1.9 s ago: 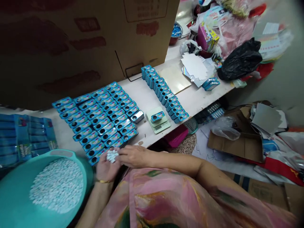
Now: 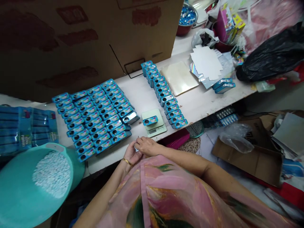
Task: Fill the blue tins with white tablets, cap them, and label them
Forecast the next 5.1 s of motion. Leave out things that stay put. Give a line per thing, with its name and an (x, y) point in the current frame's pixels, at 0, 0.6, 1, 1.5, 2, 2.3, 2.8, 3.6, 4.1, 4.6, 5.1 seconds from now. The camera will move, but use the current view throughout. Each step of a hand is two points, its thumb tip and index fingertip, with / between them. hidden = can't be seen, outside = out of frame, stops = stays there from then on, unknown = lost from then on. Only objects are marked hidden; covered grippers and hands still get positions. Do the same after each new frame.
blue tin: (151, 120) (151, 120) (146, 122) (143, 131) (149, 121) (148, 121) (149, 121) (149, 121) (131, 125) stops
blue tin: (180, 124) (180, 124) (180, 124) (180, 124) (180, 124) (180, 124) (180, 124) (180, 124) (180, 124) (178, 125) (151, 125)
handful of white tablets: (137, 149) (137, 149) (133, 144) (136, 136) (130, 139) (130, 150) (133, 156) (135, 155) (125, 156) (130, 152) (129, 154)
left hand: (140, 141)/(143, 138) (137, 144)/(139, 141) (131, 138)/(133, 135) (134, 130)/(136, 128) (128, 134)/(130, 132) (129, 144)/(131, 142) (134, 147)/(137, 146) (135, 147)/(137, 147) (126, 149)/(126, 148) (131, 145)/(131, 145) (129, 148)/(131, 146)
right hand: (142, 149)/(137, 145) (150, 137)/(146, 133) (154, 123)/(151, 119) (149, 133)/(142, 128) (153, 123)/(152, 118) (153, 128)/(149, 121) (136, 157)/(136, 154) (153, 125)/(151, 117) (140, 126)/(135, 123) (181, 129)/(178, 128) (152, 128)/(150, 128)

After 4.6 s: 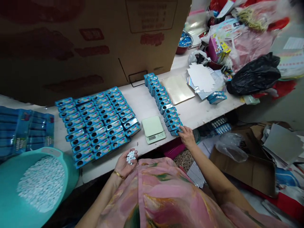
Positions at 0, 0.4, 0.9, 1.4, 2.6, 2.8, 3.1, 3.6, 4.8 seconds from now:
blue tin: (177, 132) (152, 131) (153, 129) (153, 129) (142, 135) (138, 138) (143, 137) (156, 129) (155, 128)
handful of white tablets: (131, 157) (130, 159) (131, 160) (131, 159) hidden hidden (137, 142) (135, 147) (136, 157)
left hand: (131, 151)/(132, 150) (130, 153)/(132, 151) (132, 153)/(134, 152) (131, 153)/(134, 150) (123, 139)/(131, 137) (135, 132)/(141, 130) (138, 134)/(143, 132) (135, 140)/(138, 138) (138, 150)/(140, 149)
right hand: (180, 135)/(177, 135) (153, 133)/(151, 133) (137, 166)/(135, 162) (155, 143)/(152, 143) (149, 135)/(143, 129) (141, 145)/(131, 144) (147, 143)/(137, 143) (157, 130)/(157, 124) (142, 153)/(140, 153)

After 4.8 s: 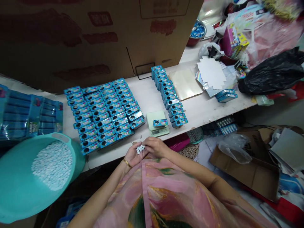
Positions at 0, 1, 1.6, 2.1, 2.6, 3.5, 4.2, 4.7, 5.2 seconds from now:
blue tin: (160, 123) (160, 123) (154, 110) (130, 81) stops
blue tin: (180, 122) (180, 122) (180, 122) (179, 122) (178, 122) (157, 121) stops
handful of white tablets: (140, 149) (137, 148) (128, 150) (110, 166) (123, 148) (132, 150) (135, 152) stops
left hand: (142, 143)/(144, 142) (138, 144)/(142, 138) (130, 146)/(132, 139) (112, 160)/(110, 154) (125, 145)/(127, 138) (133, 140)/(139, 136) (138, 144)/(140, 143) stops
right hand: (146, 146)/(143, 146) (177, 119)/(175, 117) (157, 111)/(154, 105) (138, 82)/(132, 75) (181, 124)/(179, 122) (135, 150)/(131, 146) (140, 149)/(136, 149) (156, 121)/(152, 118) (150, 138)/(146, 137)

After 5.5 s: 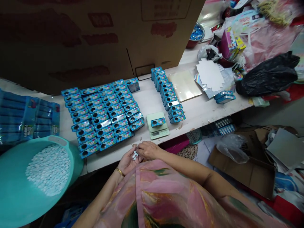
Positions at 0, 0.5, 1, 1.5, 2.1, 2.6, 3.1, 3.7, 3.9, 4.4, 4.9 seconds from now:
blue tin: (158, 122) (158, 122) (143, 95) (134, 87) stops
blue tin: (178, 119) (178, 119) (176, 118) (174, 118) (162, 124) (159, 125) stops
handful of white tablets: (135, 155) (138, 151) (121, 157) (118, 156) (131, 153) (132, 150) (137, 148) (141, 147) (140, 147) (141, 147) (141, 144)
left hand: (137, 146)/(141, 146) (139, 144)/(144, 143) (122, 151)/(123, 147) (122, 151)/(123, 146) (132, 148)/(135, 144) (133, 145)/(141, 145) (138, 146)/(145, 147) (138, 141)/(144, 140) (137, 142)/(143, 140) (138, 142)/(144, 140) (138, 140)/(144, 137)
right hand: (138, 156)/(137, 152) (147, 141)/(143, 134) (144, 95)/(141, 92) (173, 110)/(171, 108) (166, 127)/(163, 126) (137, 161)/(134, 156) (140, 157)/(137, 155) (158, 125)/(155, 125) (163, 122)/(160, 122) (160, 129)/(157, 128) (163, 124)/(160, 120)

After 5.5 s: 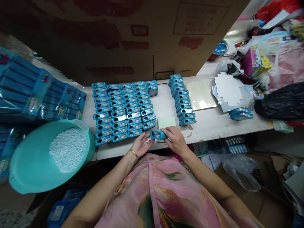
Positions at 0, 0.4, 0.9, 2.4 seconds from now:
blue tin: (158, 135) (163, 134) (168, 128) (159, 100)
handful of white tablets: (148, 139) (151, 137) (143, 146) (118, 161)
left hand: (146, 133)/(151, 133) (149, 131)/(154, 129) (143, 143)/(146, 139) (116, 159)/(118, 152)
right hand: (165, 136)/(161, 129) (169, 135)/(166, 128) (175, 132)/(178, 122) (163, 101)/(161, 96)

